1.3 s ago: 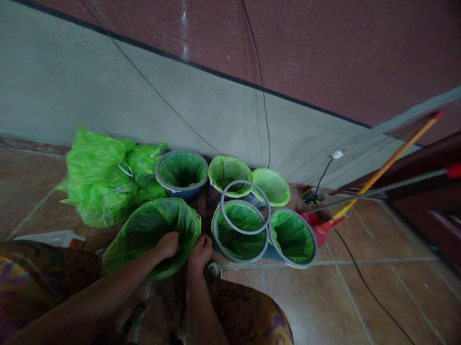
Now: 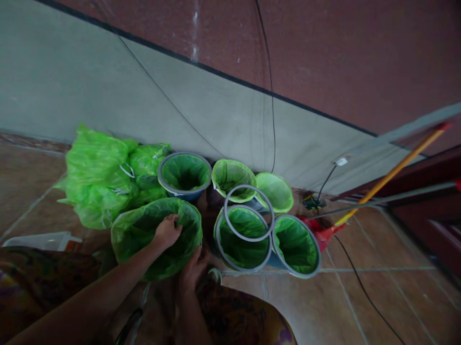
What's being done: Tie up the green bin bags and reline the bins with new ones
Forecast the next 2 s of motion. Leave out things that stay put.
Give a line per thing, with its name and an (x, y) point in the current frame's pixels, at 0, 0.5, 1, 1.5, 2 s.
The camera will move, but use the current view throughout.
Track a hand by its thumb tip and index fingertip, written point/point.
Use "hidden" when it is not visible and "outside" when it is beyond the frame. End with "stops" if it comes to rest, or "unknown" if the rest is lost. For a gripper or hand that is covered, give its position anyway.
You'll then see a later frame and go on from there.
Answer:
left hand: (179, 225)/(178, 218) (192, 233)/(188, 231) (179, 234)/(177, 232) (182, 227)/(174, 219) (176, 233)/(176, 235)
right hand: (206, 247)/(206, 245) (203, 232)/(201, 227) (199, 232)/(205, 227) (193, 216)/(193, 212) (192, 240)/(196, 237)

